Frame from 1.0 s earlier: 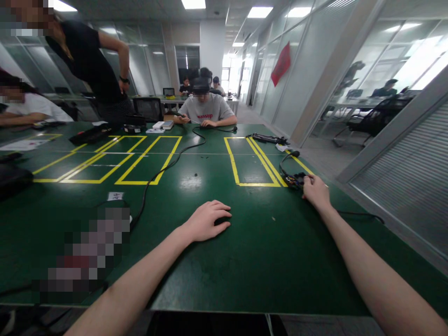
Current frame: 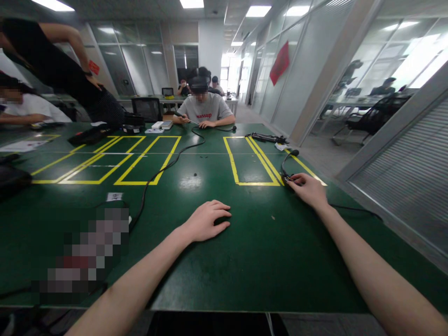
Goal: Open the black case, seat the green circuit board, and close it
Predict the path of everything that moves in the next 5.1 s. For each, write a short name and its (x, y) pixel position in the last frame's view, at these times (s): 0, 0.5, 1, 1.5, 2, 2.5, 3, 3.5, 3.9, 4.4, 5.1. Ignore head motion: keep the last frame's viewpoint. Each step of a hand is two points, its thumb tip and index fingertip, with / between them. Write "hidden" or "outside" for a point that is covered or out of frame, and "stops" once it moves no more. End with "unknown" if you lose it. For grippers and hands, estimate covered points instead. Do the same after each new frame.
green circuit board with attached cord: (290, 179) (292, 178) (297, 180) (289, 181) (231, 218) (233, 218) (243, 197) (236, 212) (238, 217) (229, 240) (232, 225)
black case bottom half: (290, 184) (290, 184) (289, 185) (280, 187) (228, 212) (231, 211) (231, 211) (231, 211) (229, 215) (230, 229) (230, 229)
black case lid with white label: (286, 179) (286, 179) (284, 181) (276, 183) (202, 194) (169, 206) (189, 213) (219, 223) (180, 192) (179, 195) (225, 209)
left hand: (229, 225)/(233, 219) (229, 224)/(233, 219) (229, 224)/(233, 220) (229, 224)/(233, 220) (230, 217)/(230, 211) (209, 200)/(198, 191) (218, 207)/(221, 194) (226, 231)/(222, 230) (196, 197)/(196, 194) (175, 189)/(182, 190) (221, 216)/(223, 211)
right hand: (287, 181)/(289, 180) (288, 181)/(291, 177) (288, 183)/(296, 176) (282, 183)/(286, 181) (234, 228)/(229, 220) (235, 227)/(225, 215) (246, 202)/(239, 193) (238, 219)/(231, 209) (239, 225)/(231, 217) (233, 245)/(223, 237) (227, 234)/(224, 221)

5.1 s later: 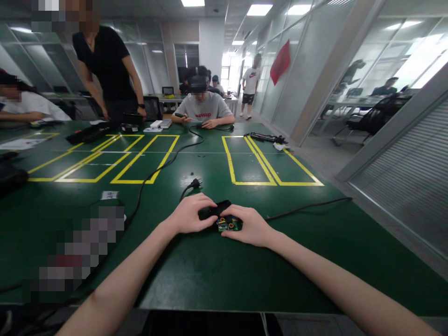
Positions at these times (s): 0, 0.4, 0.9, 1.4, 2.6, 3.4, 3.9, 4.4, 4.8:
green circuit board with attached cord: (227, 224) (227, 213) (223, 210) (225, 207) (227, 216) (225, 209) (226, 212) stops
black case bottom half: (221, 229) (221, 229) (221, 229) (222, 221) (227, 221) (227, 213) (227, 217) stops
black case lid with white label: (216, 208) (220, 204) (228, 198) (228, 198) (228, 198) (228, 198) (228, 198) (229, 199) (227, 203)
left hand: (216, 216)/(218, 210) (218, 222)/(222, 209) (224, 227)/(224, 201) (214, 206)/(215, 208) (214, 215)/(217, 217) (214, 207)/(217, 208) (213, 211)/(218, 213) (217, 216)/(217, 215) (222, 220)/(223, 195)
right hand: (222, 234)/(220, 221) (229, 213)/(227, 208) (225, 213)/(224, 206) (229, 212)/(223, 206) (241, 213)/(241, 215) (238, 215)/(238, 210) (241, 213)/(240, 217) (238, 203)/(238, 209) (236, 204)/(235, 200)

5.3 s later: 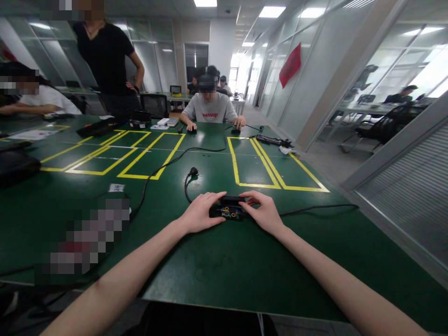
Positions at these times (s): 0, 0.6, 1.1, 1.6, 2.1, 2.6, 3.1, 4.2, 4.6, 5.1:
green circuit board with attached cord: (230, 214) hidden hidden hidden hidden hidden (305, 183) (307, 184) (272, 187) (230, 222)
black case bottom half: (232, 218) (232, 218) (231, 217) (235, 219) (259, 187) (293, 184) (297, 186) (295, 188) (264, 192) (228, 244)
black case lid with white label: (232, 201) (232, 211) (231, 212) (235, 214) (259, 183) (294, 180) (294, 181) (291, 184) (262, 187) (223, 217)
left hand: (223, 220)/(228, 194) (223, 220)/(224, 211) (229, 222)/(226, 213) (230, 220)/(229, 212) (225, 216)/(234, 197) (226, 222)/(232, 214) (226, 223)/(232, 215) (225, 222)/(231, 214) (226, 222)/(232, 210) (229, 235)/(233, 210)
right hand: (240, 202)/(238, 198) (235, 220)/(235, 210) (234, 220)/(233, 214) (234, 224)/(232, 212) (262, 185)/(266, 188) (290, 182)/(296, 183) (300, 182)/(301, 182) (300, 183)/(304, 179) (268, 191)/(270, 184) (235, 228)/(224, 217)

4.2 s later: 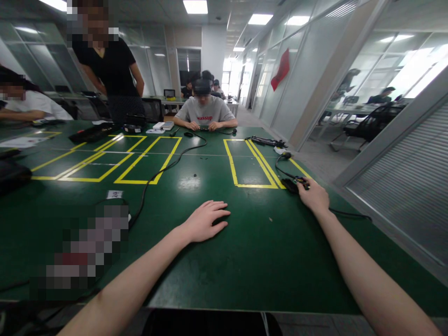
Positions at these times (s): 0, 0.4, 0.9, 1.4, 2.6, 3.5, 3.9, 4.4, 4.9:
green circuit board with attached cord: (302, 183) (269, 187) (232, 223) (232, 218) (221, 205) (227, 217) stops
black case bottom half: (291, 188) (262, 192) (231, 245) (231, 245) hidden (241, 220) (238, 218) (238, 220) (233, 221)
black case lid with white label: (288, 183) (260, 188) (224, 218) (219, 200) stops
left hand: (226, 224)/(232, 216) (227, 224)/(233, 212) (231, 237)/(234, 211) (227, 227)/(230, 212) (223, 209)/(222, 205) (223, 221)/(225, 213) (221, 219)/(222, 212) (221, 216)/(222, 216) (213, 218)/(214, 216)
right hand: (296, 183)/(300, 178) (266, 191)/(267, 184) (236, 229)/(225, 219) (239, 219)/(245, 223) (227, 229)/(232, 226) (235, 228)/(226, 209) stops

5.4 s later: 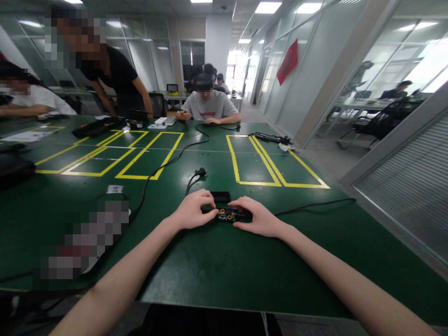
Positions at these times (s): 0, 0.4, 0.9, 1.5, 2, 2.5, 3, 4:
black case lid with white label: (221, 197) (218, 197) (224, 200) (228, 209) (230, 213) (230, 213) (228, 209) (234, 214)
left hand: (216, 210)/(214, 212) (211, 201)/(213, 189) (216, 204)/(220, 195) (221, 220)/(222, 213) (221, 223)/(224, 213) (219, 224)/(223, 213) (225, 216)/(225, 207) (228, 222)/(231, 205)
right hand: (235, 224)/(227, 208) (234, 224)/(226, 207) (235, 223)/(242, 204) (238, 217)/(239, 206) (235, 222)/(234, 212) (234, 223)/(236, 214) (232, 216)/(230, 210) (234, 227)/(231, 211)

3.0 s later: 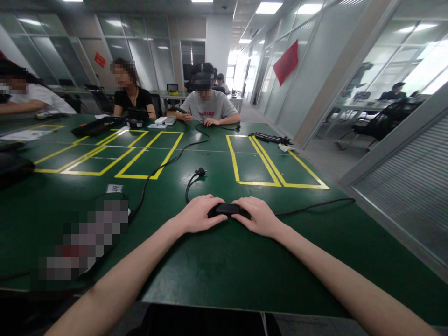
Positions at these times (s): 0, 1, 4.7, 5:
green circuit board with attached cord: hidden hidden (322, 179) (301, 188)
black case bottom half: (228, 214) (234, 219) (311, 189) (292, 197)
black case lid with white label: (228, 209) (234, 214) (307, 183) (290, 189)
left hand: (225, 216)/(224, 207) (228, 222)/(231, 205) (226, 223)/(232, 217) (227, 222)/(231, 217)
right hand: (232, 216)/(229, 210) (233, 228)/(231, 211) (321, 179)/(323, 175) unknown

